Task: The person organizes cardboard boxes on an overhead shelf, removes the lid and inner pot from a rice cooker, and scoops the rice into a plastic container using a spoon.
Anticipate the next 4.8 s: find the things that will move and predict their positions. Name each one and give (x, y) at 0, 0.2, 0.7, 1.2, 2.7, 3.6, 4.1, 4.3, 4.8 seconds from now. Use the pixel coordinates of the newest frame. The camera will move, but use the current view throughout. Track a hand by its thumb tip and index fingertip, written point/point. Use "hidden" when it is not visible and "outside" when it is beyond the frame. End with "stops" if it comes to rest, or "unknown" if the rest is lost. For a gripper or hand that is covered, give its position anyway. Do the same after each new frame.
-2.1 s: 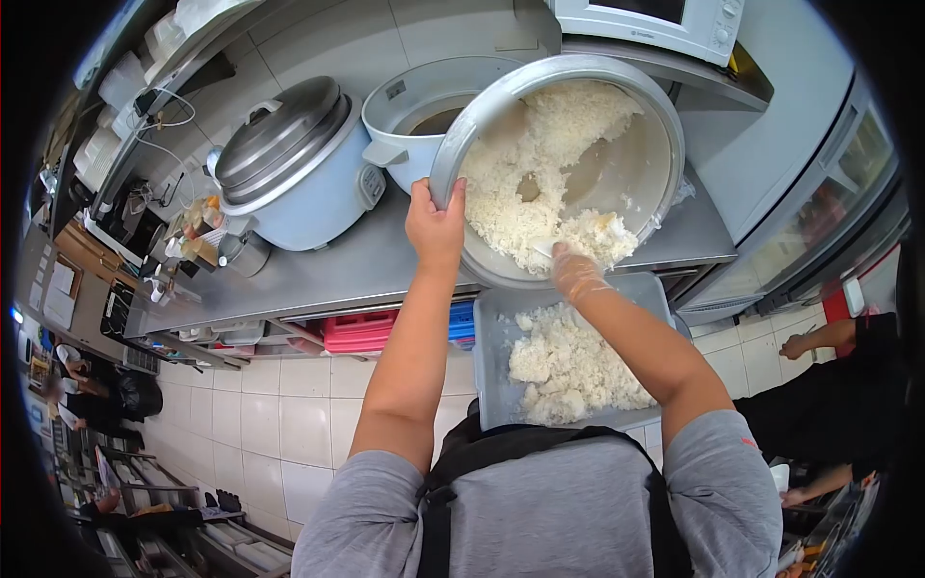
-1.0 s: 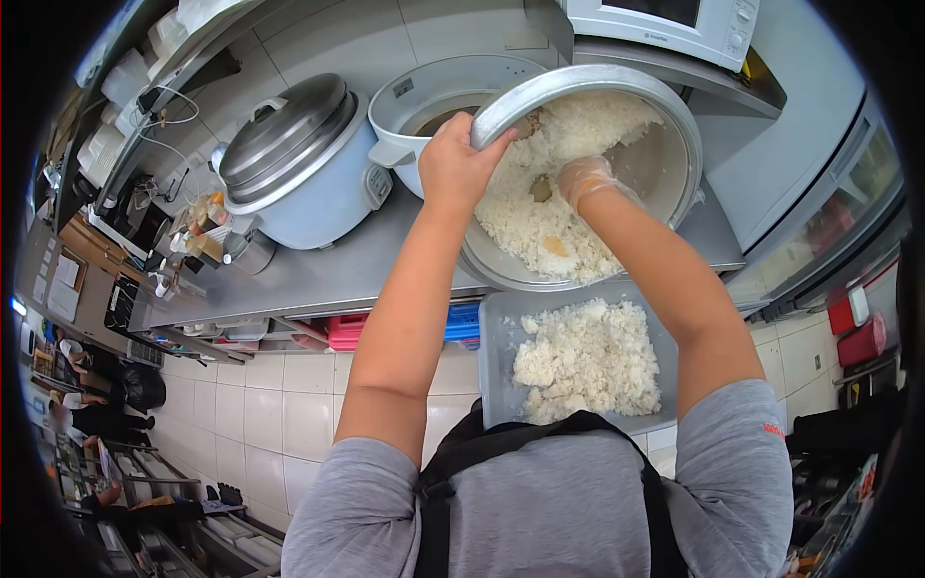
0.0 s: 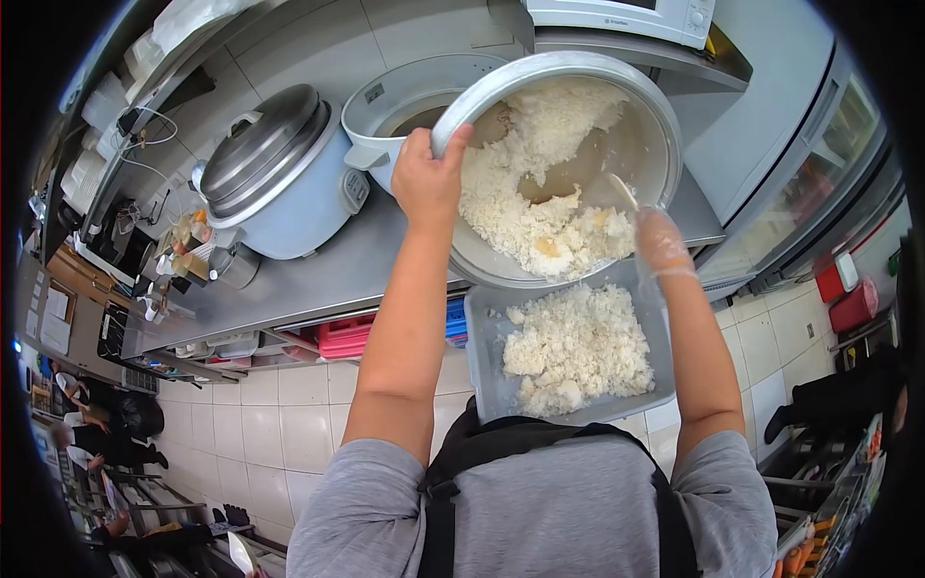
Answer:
large metal inner pot: (558, 169) (555, 172) (556, 172) (547, 161) (551, 167) (550, 160) (542, 158) stops
white plastic rice spoon: (624, 195) (609, 220) (577, 263) (575, 191) (546, 263) (538, 165) (517, 170) (521, 174) (533, 188)
left hand: (472, 131)/(435, 154) (460, 142)/(431, 165) (463, 156)/(438, 180) (447, 175)/(435, 185) (458, 168)/(421, 163) (519, 83)/(472, 97) (509, 85)/(461, 100) stops
right hand: (631, 223)/(632, 219) (619, 238)/(620, 234) (598, 283)/(601, 278) (591, 190)/(593, 191) (564, 299)/(562, 265) (554, 172)/(559, 170) (541, 176)/(539, 174) (527, 205)/(526, 203) (560, 211)/(551, 196)

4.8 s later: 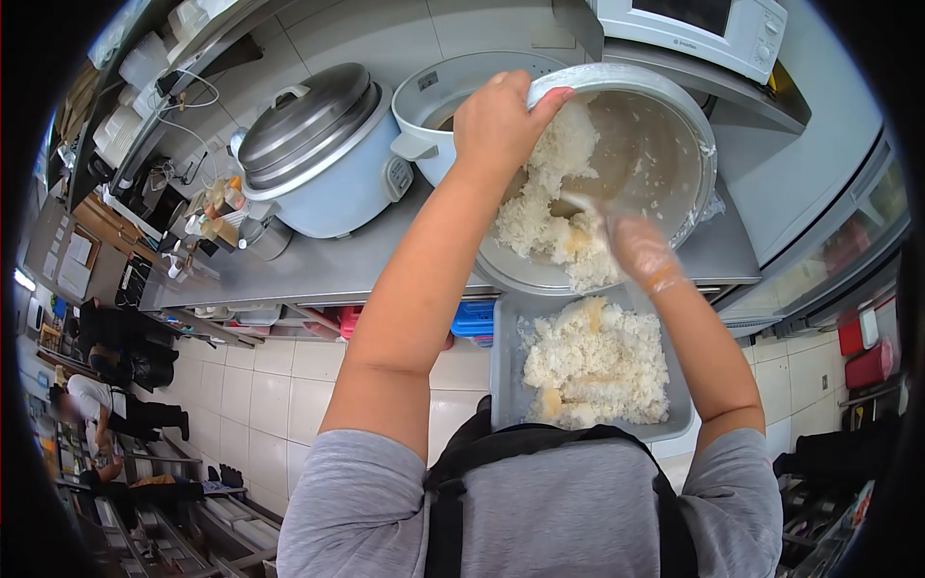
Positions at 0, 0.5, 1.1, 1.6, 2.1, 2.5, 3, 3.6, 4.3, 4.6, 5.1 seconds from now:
large metal inner pot: (596, 179) (593, 179) (596, 187) (606, 190) (609, 193) (615, 194) (619, 192) (606, 192) (574, 189) stops
white plastic rice spoon: (584, 205) (579, 241) (572, 279) (577, 291) (582, 303) (623, 263) (601, 245) (642, 231) (554, 374) (561, 359) (569, 273)
left hand: (570, 98)/(521, 104) (567, 101)/(515, 109) (564, 110)/(510, 117) (579, 120)/(516, 118) (574, 123)/(512, 123) (573, 126)/(512, 132) (551, 136)/(495, 144) (520, 153)/(480, 162) (455, 199)/(443, 213) (457, 211)/(441, 205) (457, 136)/(443, 137)
right hand: (608, 233)/(600, 215) (547, 207)/(547, 206) (595, 292)/(592, 276) (569, 239)/(568, 236) (600, 337)/(598, 305) (636, 292)/(635, 271) (616, 262)/(614, 245) (650, 260)/(653, 237) (569, 390)/(566, 379) (562, 367)/(557, 359) (586, 289)/(586, 276)

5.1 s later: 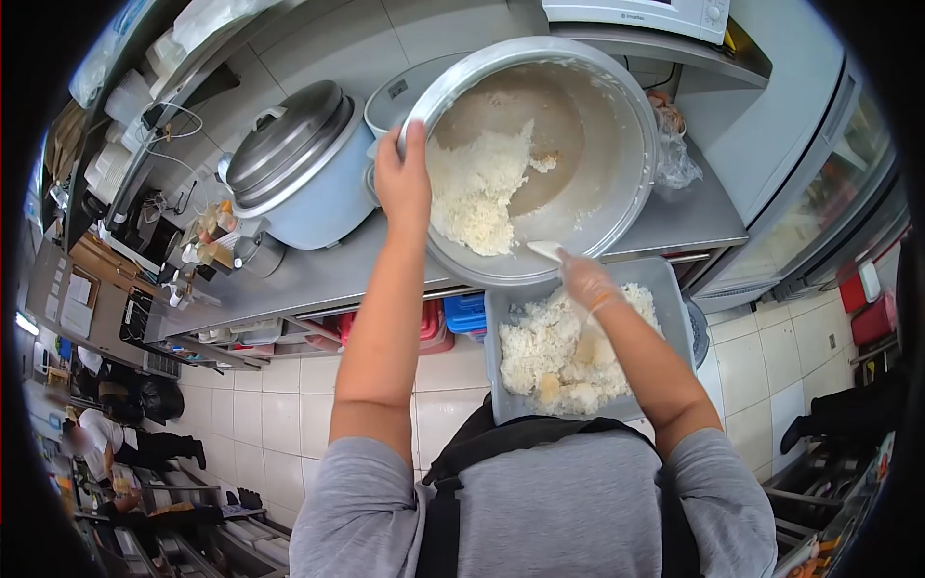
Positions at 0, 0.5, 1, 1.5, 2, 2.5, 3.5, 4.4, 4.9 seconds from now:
large metal inner pot: (532, 162) (549, 155) (534, 156) (523, 154) (552, 156) (578, 150) (585, 159) (596, 164) (595, 150)
white plastic rice spoon: (549, 251) (549, 112) (548, 159) (547, 202) (544, 241) (566, 244) (608, 249) (598, 288) hidden
left hand: (418, 130)/(409, 134) (460, 103)/(434, 126) (435, 119)/(421, 144) (432, 125)/(415, 149) (467, 129)/(440, 151) (482, 140)/(460, 162) (500, 141)/(459, 160) (520, 145)/(485, 162) (528, 129)/(487, 148)
right hand: (568, 264)/(567, 252) (572, 119)/(579, 117) (545, 127)/(542, 125) (526, 187)/(531, 184) (567, 262)/(562, 238) (581, 163)/(583, 161) (622, 254)/(624, 255) (616, 302)/(613, 283) (610, 122)/(614, 122)

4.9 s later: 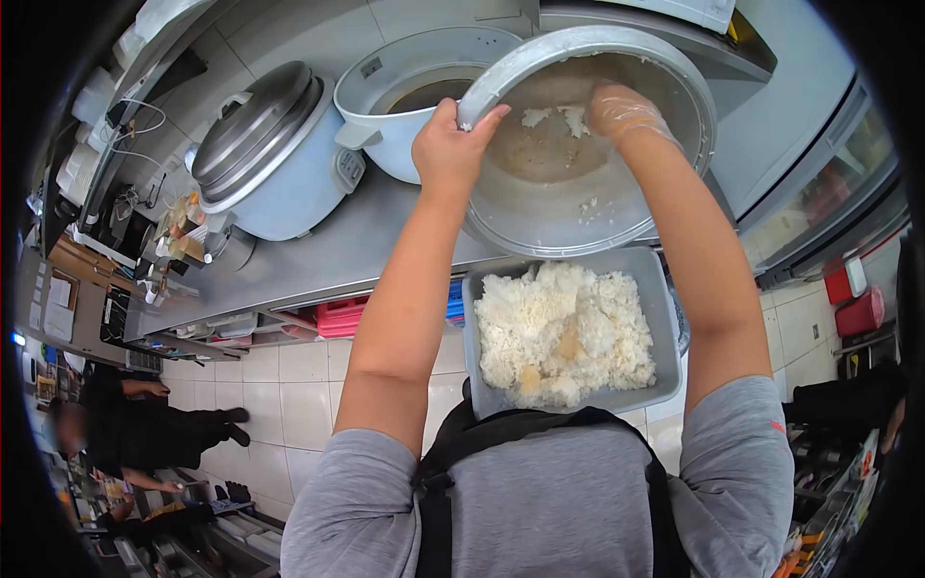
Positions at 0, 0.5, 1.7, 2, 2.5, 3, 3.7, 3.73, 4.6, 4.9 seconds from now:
large metal inner pot: (587, 142) (591, 141) (572, 125) (582, 125) (570, 118) (577, 131) (559, 126) (559, 126) (562, 156) (493, 180)
white plastic rice spoon: hidden hidden (549, 103) (537, 184) (627, 132) (640, 119) (592, 138) (590, 139) (634, 321) (591, 313)
left hand: (512, 115)/(464, 136) (508, 110)/(464, 129) (522, 104)/(479, 115) (529, 123)/(487, 121) (528, 106)/(486, 118) (525, 109)/(483, 122) (502, 128)/(465, 140) (502, 128)/(464, 140) (455, 155)/(418, 177) (374, 182)/(347, 207)
right hand: (603, 109)/(607, 109) (615, 130)/(616, 133) (571, 106)/(572, 101) (555, 162)/(557, 154) (627, 133)/(626, 128) (636, 118)/(639, 119) (578, 152)/(593, 148) (587, 146)/(602, 144) (632, 329)/(637, 316) (587, 337)/(599, 302)

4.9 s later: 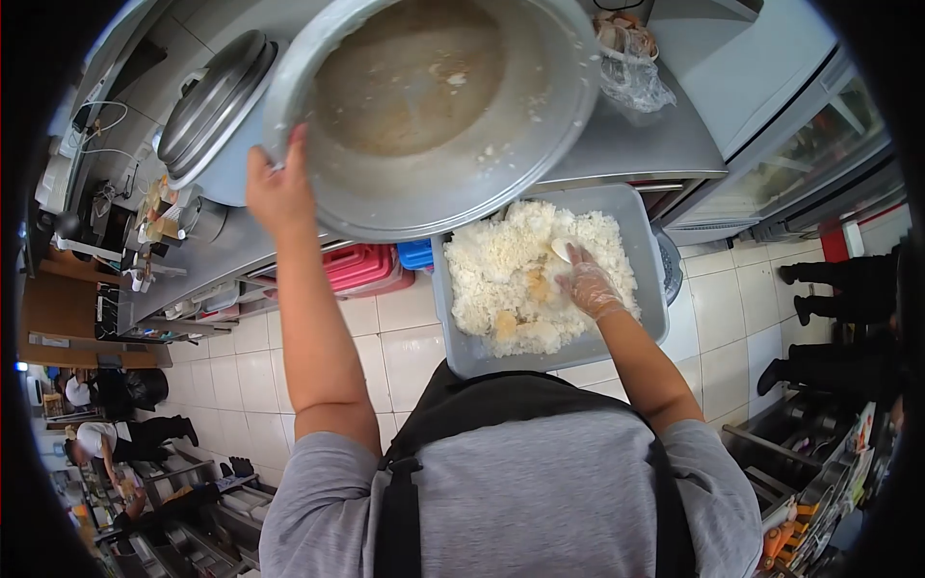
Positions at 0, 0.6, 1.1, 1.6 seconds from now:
large metal inner pot: (431, 110) (363, 145) (536, 114) (589, 120)
white plastic rice spoon: (565, 253) (626, 246) (675, 217) (749, 160)
left hand: (304, 127)/(281, 156) (247, 187)/(233, 207) (417, 96)/(406, 106) (454, 77)/(465, 93)
right hand: (561, 279)/(574, 241) (617, 245)/(614, 251) (638, 238)/(628, 224) (706, 195)/(702, 189)

